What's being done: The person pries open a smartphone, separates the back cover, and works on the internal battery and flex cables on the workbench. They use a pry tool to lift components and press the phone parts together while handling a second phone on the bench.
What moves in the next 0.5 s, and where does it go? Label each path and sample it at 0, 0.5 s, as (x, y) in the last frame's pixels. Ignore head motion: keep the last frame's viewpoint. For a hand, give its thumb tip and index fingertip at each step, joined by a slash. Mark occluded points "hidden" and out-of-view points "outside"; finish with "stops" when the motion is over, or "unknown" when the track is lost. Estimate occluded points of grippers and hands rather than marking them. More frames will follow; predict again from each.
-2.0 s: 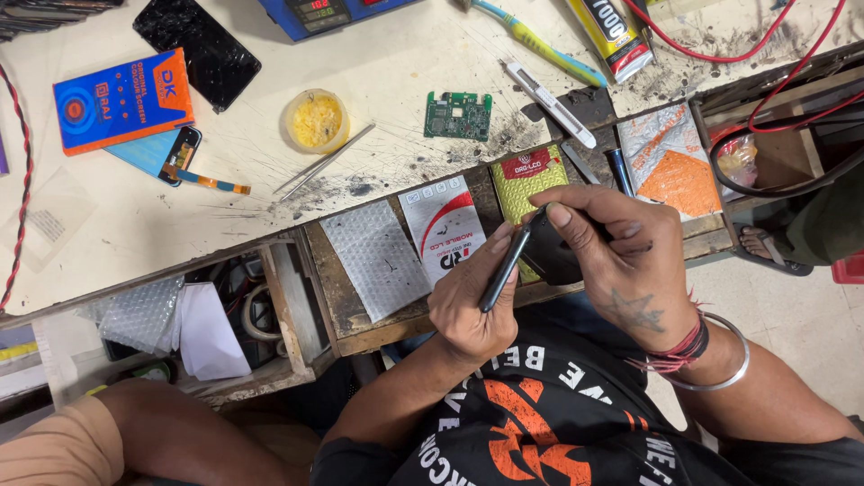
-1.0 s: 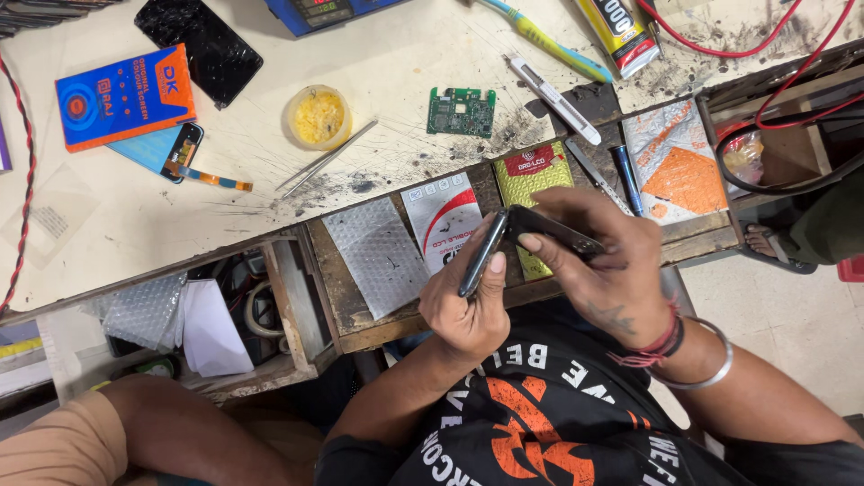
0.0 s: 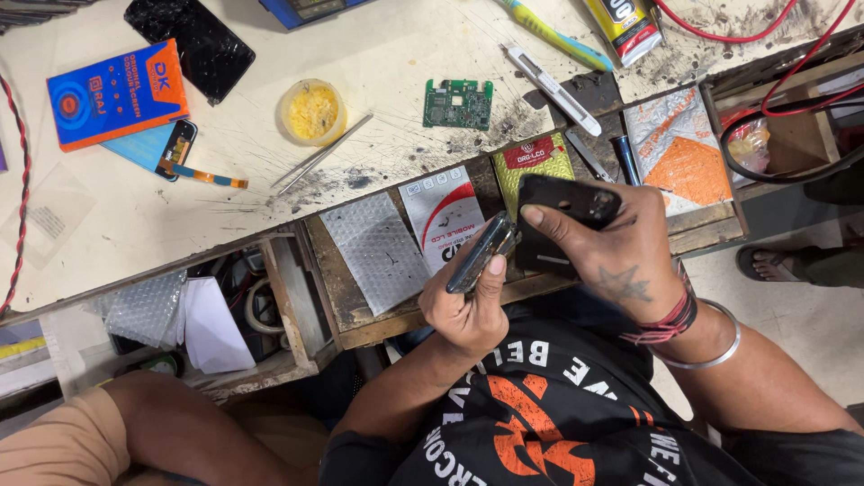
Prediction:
opened smartphone with orange flex cables: (481, 254) (452, 253)
black phone back cover: (562, 224) (603, 203)
left hand: (497, 253)/(486, 223) (459, 256)/(452, 233)
right hand: (533, 214)/(534, 200) (585, 190)/(584, 173)

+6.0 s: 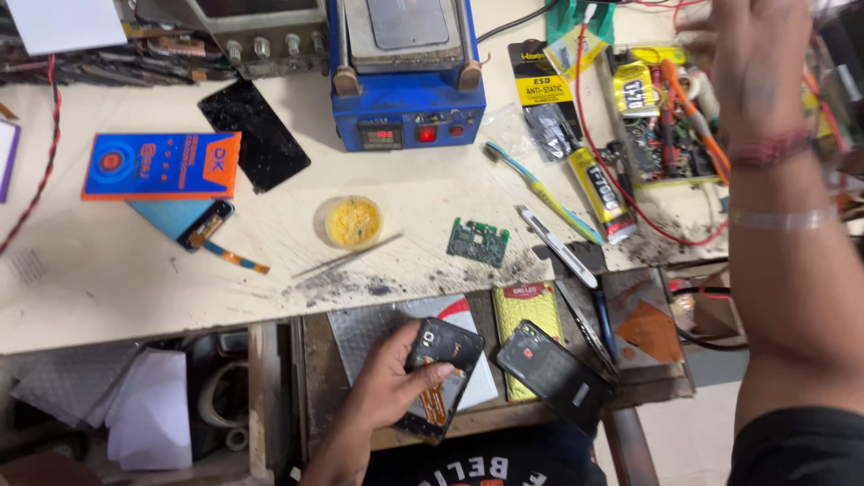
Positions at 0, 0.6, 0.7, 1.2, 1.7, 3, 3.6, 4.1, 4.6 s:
opened smartphone with orange flex cables: (437, 379) (472, 375) (479, 368) (496, 352) (491, 380) (463, 421) (435, 364) (435, 361) (438, 370)
black phone back cover: (553, 373) (553, 373) (553, 373) (553, 373) (553, 373) (553, 373) (547, 344) (547, 369) (533, 347)
left hand: (448, 369)/(447, 341) (477, 364)/(467, 338) (484, 360)/(473, 331) (469, 342)/(481, 334) (472, 375)/(484, 365) (457, 461)/(415, 362) (447, 400)/(399, 339) (423, 402)/(385, 340) (425, 410)/(392, 347)
right hand: outside (514, 432)/(512, 403) (510, 418)/(506, 410) (534, 382)/(513, 380) (533, 409)/(511, 405) (544, 415)/(528, 384) (536, 373)/(550, 336) (560, 372)/(576, 351) (599, 340)/(615, 334)

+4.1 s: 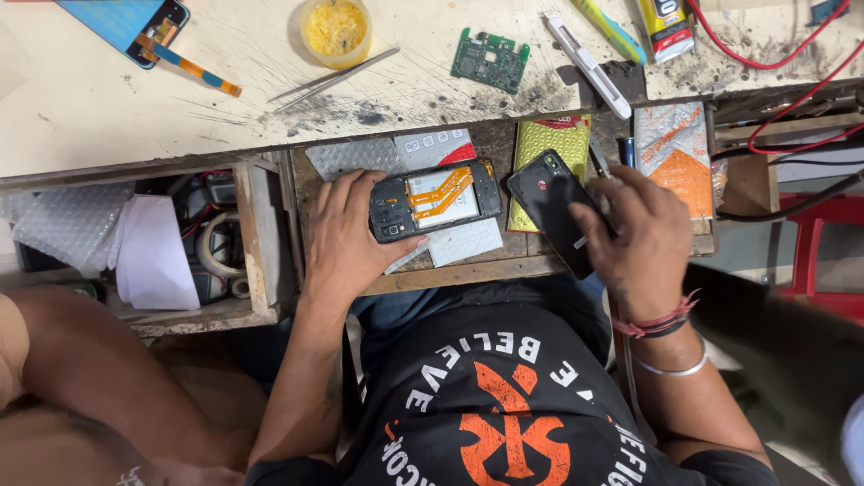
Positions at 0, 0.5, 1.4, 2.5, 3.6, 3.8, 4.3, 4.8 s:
opened smartphone with orange flex cables: (435, 200) (438, 210) (436, 204) (427, 198) (433, 197) (442, 196) (456, 204) (450, 198)
black phone back cover: (560, 212) (547, 184) stops
blue-handled precision pry tool: (629, 153) (629, 159) (637, 163) (439, 217) (455, 191) (460, 185) (479, 191) (496, 194)
grey bubble wrap pouch: (351, 161) (351, 161) (351, 161) (351, 161) (351, 161) (339, 180) (371, 169) (386, 161)
white and red LCD packet: (440, 158) (440, 158) (440, 158) (440, 158) (440, 158) (427, 159) (457, 159) (469, 156)
left hand: (421, 243)/(378, 174) (423, 251)/(387, 182) (422, 249)/(388, 174) (411, 249)/(385, 171) (398, 254)/(382, 165) (375, 260)/(375, 168) (437, 260)/(413, 148) (430, 253)/(407, 160)
right hand: (575, 209)/(597, 185) (624, 183)/(644, 176) (650, 171)/(641, 161) (467, 231)/(433, 214) (462, 231)/(441, 158) (467, 229)/(449, 156) (489, 233)/(469, 166) (499, 210)/(487, 185)

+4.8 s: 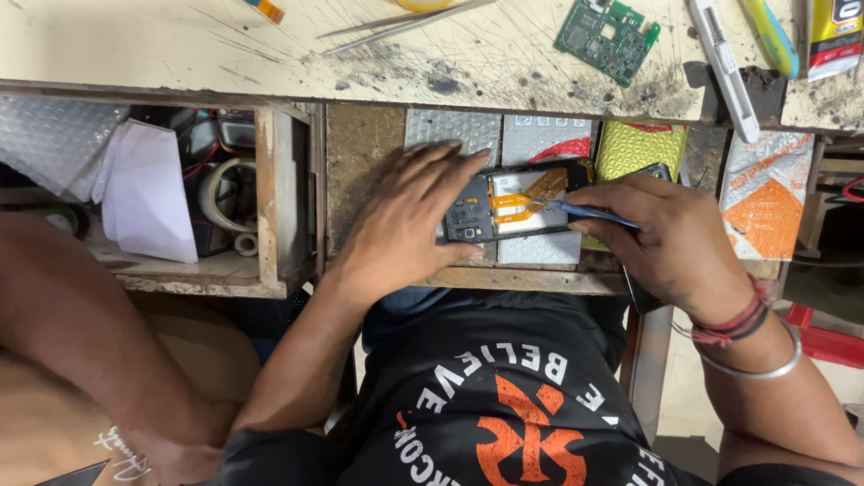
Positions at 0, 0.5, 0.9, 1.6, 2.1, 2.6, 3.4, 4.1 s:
blue-handled precision pry tool: (583, 212) (545, 230) (530, 234) hidden hidden hidden hidden hidden
left hand: (480, 258)/(479, 147) (473, 249)/(473, 159) (470, 248)/(474, 161) (471, 246)/(473, 166) (465, 245)/(472, 167) (472, 242)/(481, 164) (467, 243)/(477, 168) (469, 245)/(473, 172)
right hand: (579, 230)/(573, 197) (571, 260)/(537, 225) (555, 263)/(520, 232) (524, 260)/(540, 258) (512, 286)/(509, 263) (522, 282)/(531, 268) (519, 286)/(515, 266) (529, 281)/(500, 254)

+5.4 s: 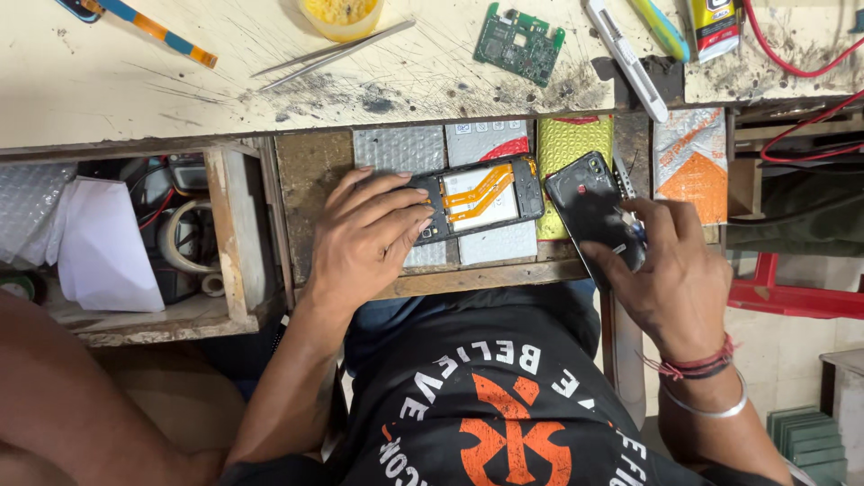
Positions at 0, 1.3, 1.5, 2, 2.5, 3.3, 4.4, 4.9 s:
black phone back cover: (594, 216) outside outside outside outside (474, 11) stops
blue-handled precision pry tool: hidden (625, 107) (514, 31) (562, 89) (685, 190) (474, 201) hidden hidden
left hand: (425, 219)/(422, 213) (415, 224)/(413, 217) (412, 226)/(412, 214) (439, 205)/(441, 194) outside (419, 256)/(401, 163) (414, 253)/(398, 171) (412, 258)/(399, 177)
right hand: (589, 249)/(633, 209) (624, 75)/(608, 44) outside (557, 51)/(540, 7) (641, 148)/(642, 125) (516, 211)/(483, 191) (451, 245)/(447, 236) (466, 240)/(452, 224)

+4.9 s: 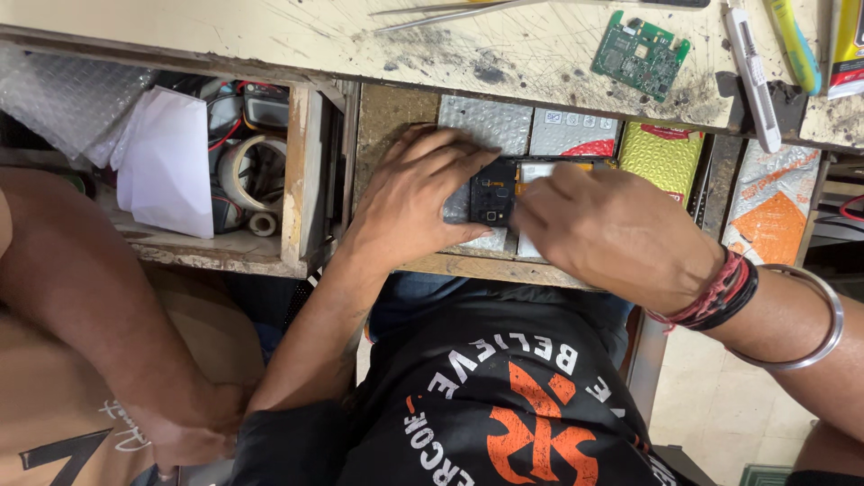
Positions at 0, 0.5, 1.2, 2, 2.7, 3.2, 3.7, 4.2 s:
opened smartphone with orange flex cables: (543, 189) (544, 190) (545, 190) (547, 193) (556, 192) (553, 192) (563, 193) (571, 195)
blue-handled precision pry tool: hidden hidden hidden (557, 201) (574, 208) (599, 193) (592, 194) (611, 200)
left hand: (483, 238)/(492, 152) (488, 233)/(494, 165) (489, 238)/(497, 169) (502, 218)/(503, 191) (519, 209)/(522, 199) (492, 166)/(482, 164) (513, 204)/(520, 201) (529, 207)/(530, 200)
right hand: (558, 230)/(547, 212) (564, 236)/(549, 218) (573, 231)/(549, 210) (599, 213)/(571, 194) (585, 213)/(589, 197) (611, 201)/(614, 185) (611, 204)/(613, 188) (623, 212)/(624, 195)

